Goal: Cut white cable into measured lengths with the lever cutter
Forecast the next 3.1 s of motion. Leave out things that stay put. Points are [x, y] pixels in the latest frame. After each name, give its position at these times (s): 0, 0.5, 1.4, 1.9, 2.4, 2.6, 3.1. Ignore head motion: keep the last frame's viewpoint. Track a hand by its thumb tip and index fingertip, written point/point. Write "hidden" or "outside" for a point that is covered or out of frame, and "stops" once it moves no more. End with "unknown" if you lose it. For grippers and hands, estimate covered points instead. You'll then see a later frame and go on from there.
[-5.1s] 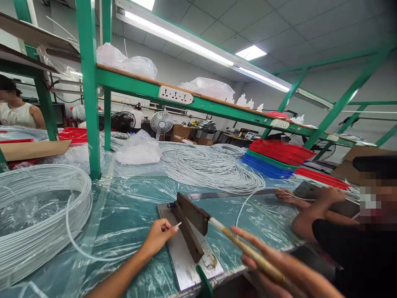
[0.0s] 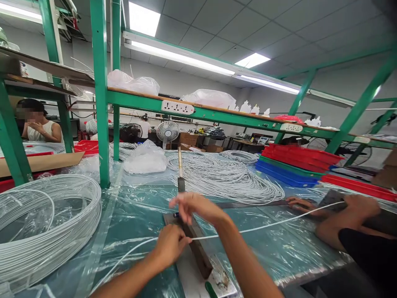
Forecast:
cutter lever with brass handle: [181, 174] [181, 172] [227, 239] [228, 250] [219, 210] [216, 196] [182, 172]
white cable: [189, 239] [189, 235] [163, 243] [162, 243] [182, 229] [181, 232] [181, 239]
left hand: [190, 237]/[187, 244] [184, 236]/[188, 240] [189, 233]/[184, 237] [189, 233]/[185, 238] [191, 222]/[182, 233] [187, 227]/[183, 240] [183, 233]/[178, 251]
right hand: [175, 196]/[171, 206] [181, 155]/[178, 162] [232, 244]/[238, 246] [237, 278]/[233, 275] unknown

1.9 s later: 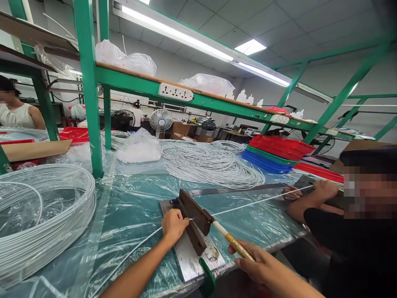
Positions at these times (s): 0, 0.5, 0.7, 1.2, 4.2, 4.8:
cutter lever with brass handle: [225, 233] [218, 197] [216, 184] [180, 161] stops
white cable: [160, 229] [181, 216] [181, 219] [181, 225] [187, 225] [184, 221]
left hand: [186, 219]/[183, 224] [189, 209]/[180, 219] [188, 215]/[182, 226] [184, 221]/[178, 236] [184, 223]/[178, 236] [183, 222]/[184, 226]

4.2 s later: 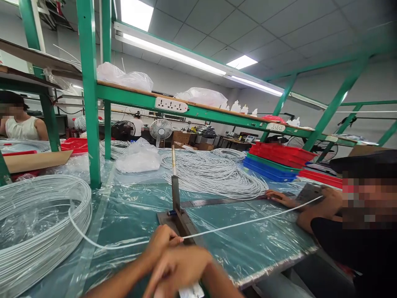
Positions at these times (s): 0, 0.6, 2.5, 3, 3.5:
cutter lever with brass handle: [174, 173] [175, 171] [187, 171] [174, 170] [174, 172]
white cable: [183, 238] [180, 234] [179, 271] [176, 247] [173, 221]
left hand: [180, 236]/[174, 251] [180, 236]/[180, 240] [194, 273]/[176, 282] unknown

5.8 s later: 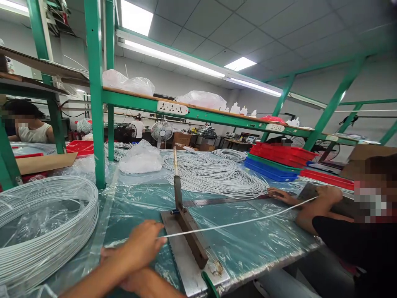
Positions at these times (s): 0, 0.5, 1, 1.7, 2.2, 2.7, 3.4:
cutter lever with brass handle: [176, 173] [176, 173] [177, 171] [219, 223] [221, 238] [198, 200] [179, 170]
white cable: [166, 237] [188, 229] [185, 226] [157, 236] [157, 237] [171, 226] [180, 240]
left hand: [163, 238]/[166, 229] [181, 230]/[182, 239] [183, 227]/[181, 233] [185, 227]/[179, 232] [185, 227]/[179, 232] [181, 222]/[172, 232] [182, 240]/[187, 258]

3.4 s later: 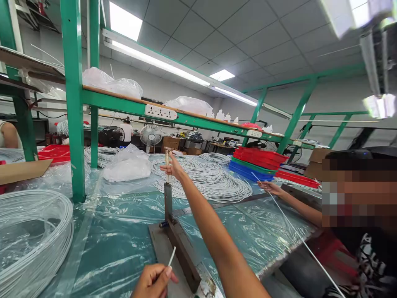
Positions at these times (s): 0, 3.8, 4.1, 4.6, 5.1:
cutter lever with brass handle: [167, 178] [166, 181] [166, 181] [169, 178] [214, 240]
white cable: [169, 263] [180, 246] [179, 242] [177, 242] [144, 253]
left hand: [172, 265]/[178, 284] [177, 242]/[174, 254] [177, 238]/[173, 254] [175, 239]/[170, 251] [174, 240]/[168, 251]
right hand: [171, 152]/[166, 160] [144, 238]/[136, 246] [171, 168]/[168, 173] [174, 157]/[165, 169] [219, 238]/[210, 228]

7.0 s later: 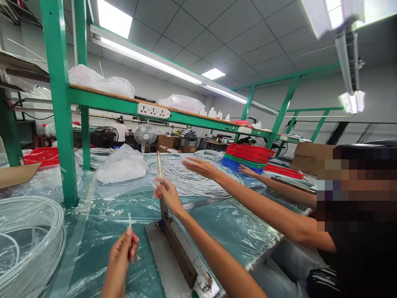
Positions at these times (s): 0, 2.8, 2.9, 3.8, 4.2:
cutter lever with brass handle: [161, 178] [161, 180] [161, 180] [169, 178] [208, 234]
white cable: [130, 230] [173, 250] [133, 269] [177, 243] [144, 261]
left hand: [133, 228]/[137, 242] [169, 248]/[162, 267] [169, 247]/[163, 264] [174, 241]/[169, 253] [174, 242]/[168, 249]

